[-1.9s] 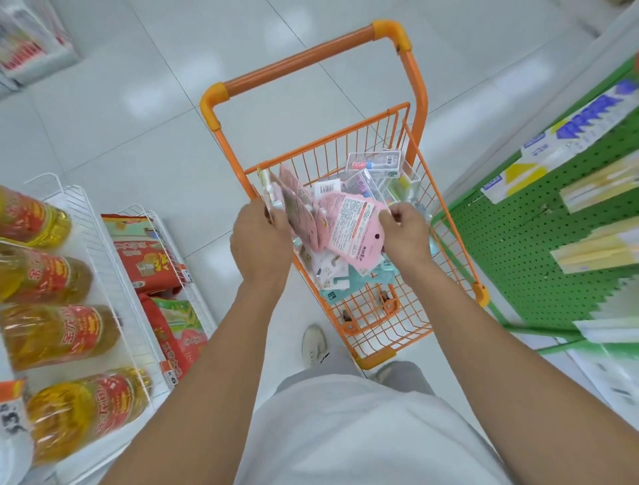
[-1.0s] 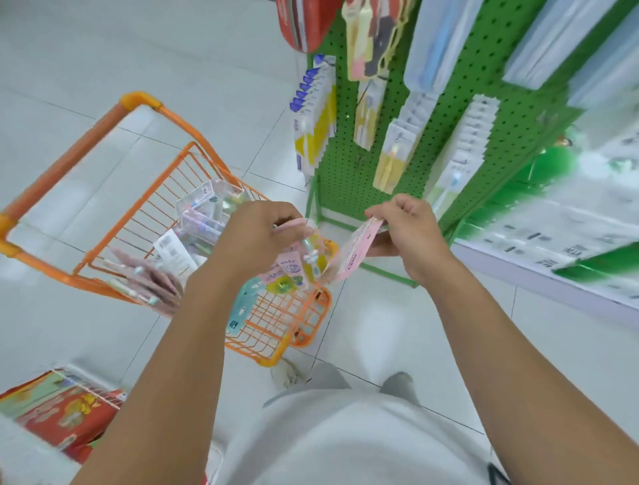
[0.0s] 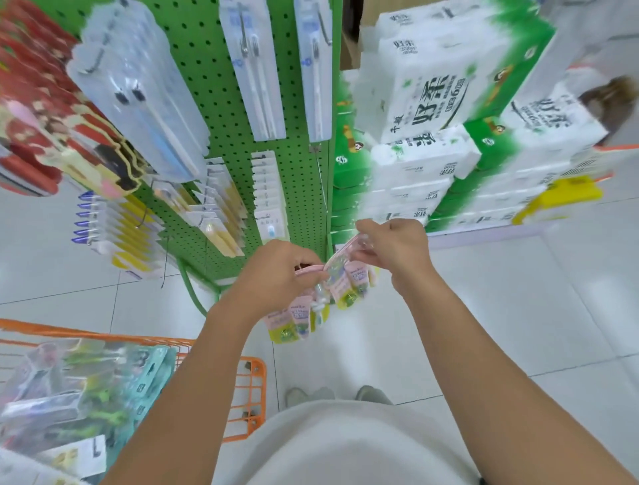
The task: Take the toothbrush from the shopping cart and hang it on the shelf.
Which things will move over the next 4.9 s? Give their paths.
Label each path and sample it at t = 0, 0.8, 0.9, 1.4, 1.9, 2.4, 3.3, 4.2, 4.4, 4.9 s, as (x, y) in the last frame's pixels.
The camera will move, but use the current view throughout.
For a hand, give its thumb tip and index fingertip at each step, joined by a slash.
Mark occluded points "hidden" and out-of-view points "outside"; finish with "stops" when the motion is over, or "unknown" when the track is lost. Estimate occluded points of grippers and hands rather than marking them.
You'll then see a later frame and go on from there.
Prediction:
pink frog toothbrush pack: (349, 275) (336, 247) (338, 245) (332, 232) (317, 173) (317, 164) stops
pink frog toothbrush pack: (298, 312) (288, 299) (297, 295) (316, 282) (322, 261) (325, 252) (329, 248) (318, 202) (317, 182) (317, 179)
left hand: (328, 270)/(323, 275) (300, 248)/(283, 262) (308, 243)/(294, 259) (330, 231)/(316, 247) (336, 218)/(330, 227) (334, 206)/(330, 217) (311, 224)/(307, 214) (305, 228)/(305, 225) (300, 233)/(298, 230) (264, 273)/(265, 272)
right hand: (359, 228)/(380, 238) (344, 217)/(344, 220) (342, 214)/(344, 216) (338, 207)/(337, 211) (330, 162)/(327, 165) (343, 161)/(346, 156) (347, 221)/(343, 216) (340, 185)/(339, 182) (337, 168)/(338, 166) (357, 170)/(361, 165)

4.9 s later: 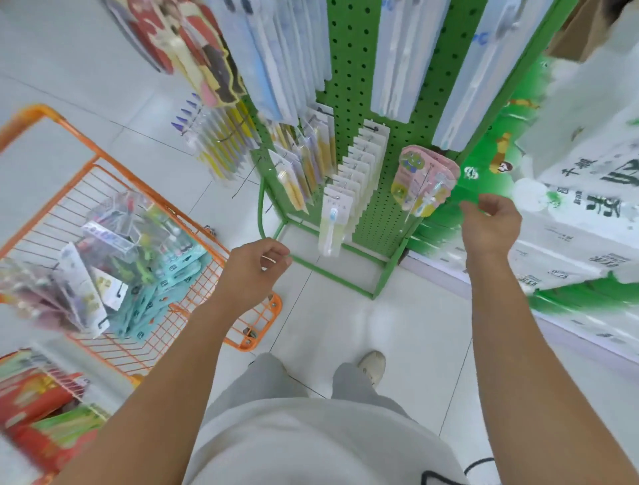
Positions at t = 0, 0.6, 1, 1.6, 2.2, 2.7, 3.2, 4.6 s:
pink frog toothbrush pack: hidden hidden outside outside (112, 319) (241, 325) (373, 302) (413, 191)
pink frog toothbrush pack: hidden hidden outside outside (56, 340) (171, 317) (302, 284) (363, 237)
left hand: (287, 259)/(289, 258) (57, 300)/(42, 295) (9, 309)/(2, 308) outside (75, 300)/(78, 308) (183, 270)/(181, 286) (324, 250)/(306, 265) (369, 211)/(365, 225)
right hand: (463, 204)/(475, 200) (96, 300)/(102, 292) (19, 302)/(39, 296) outside (110, 293)/(123, 299) (269, 285)/(285, 264) (410, 279)/(403, 278) (436, 178)/(440, 197)

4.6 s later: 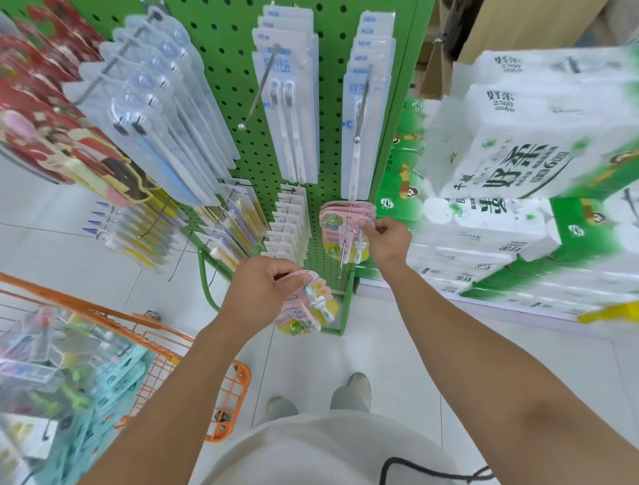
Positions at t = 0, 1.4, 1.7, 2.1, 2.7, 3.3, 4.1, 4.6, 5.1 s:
pink frog toothbrush pack: (306, 304) (335, 306) (340, 290) (343, 246) (347, 241) stops
pink frog toothbrush pack: outside outside outside outside outside outside outside outside (81, 432)
white and yellow twin toothbrush pack: outside outside outside outside outside outside outside (56, 394) (74, 361)
left hand: (308, 273)/(307, 287) (313, 291)/(310, 272) (308, 300)/(305, 286) (303, 297)/(301, 287) (149, 372)/(145, 371) outside outside outside (16, 409)/(12, 387)
right hand: (361, 220)/(369, 236) (353, 282)/(349, 288) (357, 272)/(353, 276) (362, 232)/(367, 247) (206, 363)/(203, 358) outside outside outside (1, 438)/(22, 411)

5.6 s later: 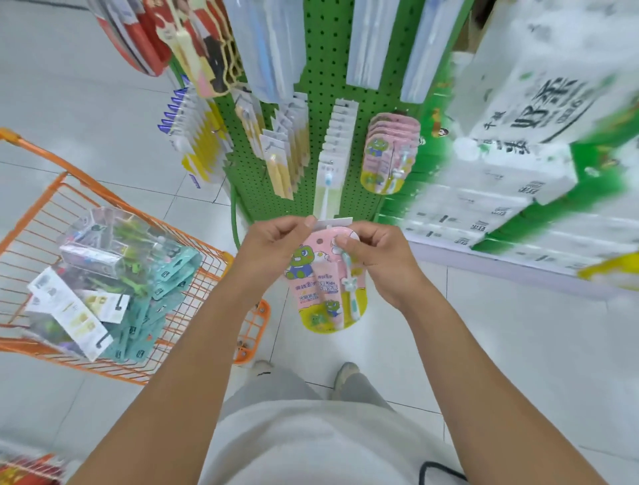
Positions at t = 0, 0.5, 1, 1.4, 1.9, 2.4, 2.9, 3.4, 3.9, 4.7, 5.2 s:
pink frog toothbrush pack: (327, 280) (357, 248) (383, 213) (384, 207) (388, 203) (388, 172) (378, 167) stops
white and yellow twin toothbrush pack: (333, 223) (314, 245) (314, 249) (322, 244) (324, 243) (315, 245) (261, 234) (240, 182) (248, 187) (260, 139) (260, 139)
left hand: (312, 220)/(323, 227) (297, 197)/(304, 199) (308, 191)/(314, 191) (316, 186)/(324, 185) (318, 186)/(326, 184) (306, 188)/(313, 187) (220, 181)/(227, 179) (147, 180)/(155, 180) (146, 180)/(153, 182) (145, 186)/(152, 191) (63, 291)/(45, 292)
right hand: (338, 240)/(331, 239) (378, 212)/(373, 217) (403, 186)/(400, 185) (401, 183)/(399, 178) (404, 182)/(400, 177) (410, 158)/(416, 165) (264, 221)/(266, 222) (220, 165)/(232, 180) (237, 170)/(235, 177) (247, 152)/(246, 165) (93, 270)/(108, 261)

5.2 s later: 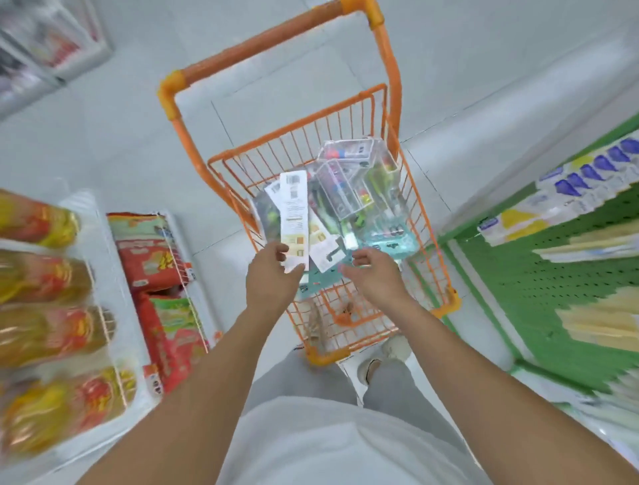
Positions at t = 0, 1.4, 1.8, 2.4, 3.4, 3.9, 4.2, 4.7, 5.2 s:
white and yellow twin toothbrush pack: (319, 240) (332, 201) (358, 219) (429, 296) (571, 318) (624, 279) outside outside outside
white and yellow twin toothbrush pack: (295, 220) (254, 207) (239, 187) (442, 192) (441, 262) (435, 267) (421, 269) (423, 266) (456, 279)
left hand: (303, 266)/(290, 251) (214, 199)/(222, 187) (213, 144)/(205, 156) (485, 239)/(474, 225) (505, 287)/(506, 286) (499, 289)/(497, 290) (478, 289)/(476, 291) (482, 288)/(477, 288) (517, 301)/(515, 309)
right hand: (337, 266)/(350, 258) (351, 170)/(359, 201) (368, 180)/(365, 179) (468, 230)/(453, 245) (607, 293)/(601, 288) outside/(625, 273) unknown

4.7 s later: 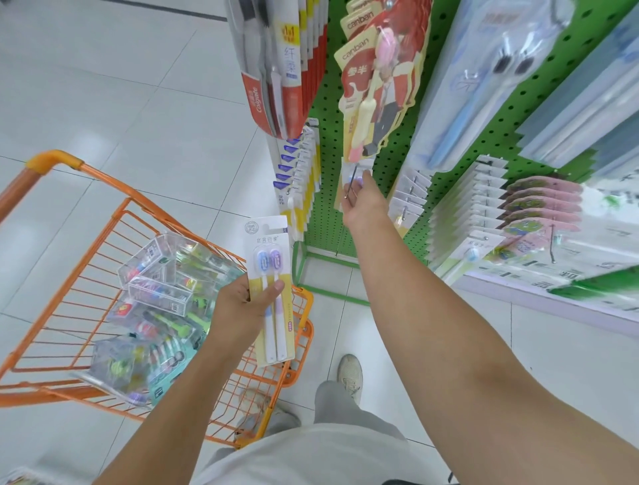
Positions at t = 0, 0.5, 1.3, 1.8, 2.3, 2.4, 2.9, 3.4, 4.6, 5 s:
white and yellow twin toothbrush pack: (271, 290) (300, 278) (336, 237) (352, 195) (373, 184) (373, 184) (373, 184) (373, 184) hidden hidden
orange shopping cart: (165, 320) (165, 320) (165, 320) (165, 320) (171, 316) (168, 318) (93, 351) (42, 381) stops
clear box with purple toothbrush: (160, 295) (160, 295) (160, 295) (160, 295) (160, 295) (160, 295) (160, 295) (160, 295) (60, 381) (67, 389)
clear box with pink and blue toothbrush: (144, 261) (144, 261) (144, 261) (144, 261) (144, 261) (144, 261) (144, 261) (144, 261) (55, 293) (58, 299)
left hand: (278, 281)/(279, 283) (305, 270)/(309, 276) (299, 277)/(300, 280) (281, 286)/(282, 290) (261, 341)/(250, 341) (249, 340)/(240, 341) (218, 372)/(225, 376) (85, 396)/(90, 401) (28, 379)/(29, 379) (13, 408)/(30, 400)
right hand: (359, 172)/(353, 179) (335, 229)/(328, 237) (351, 216)/(347, 221) (360, 181)/(363, 191) (305, 295)/(295, 291) (307, 296)/(294, 299) (242, 323)/(238, 328) (127, 351)/(130, 331) (26, 316)/(16, 280) (18, 315)/(44, 308)

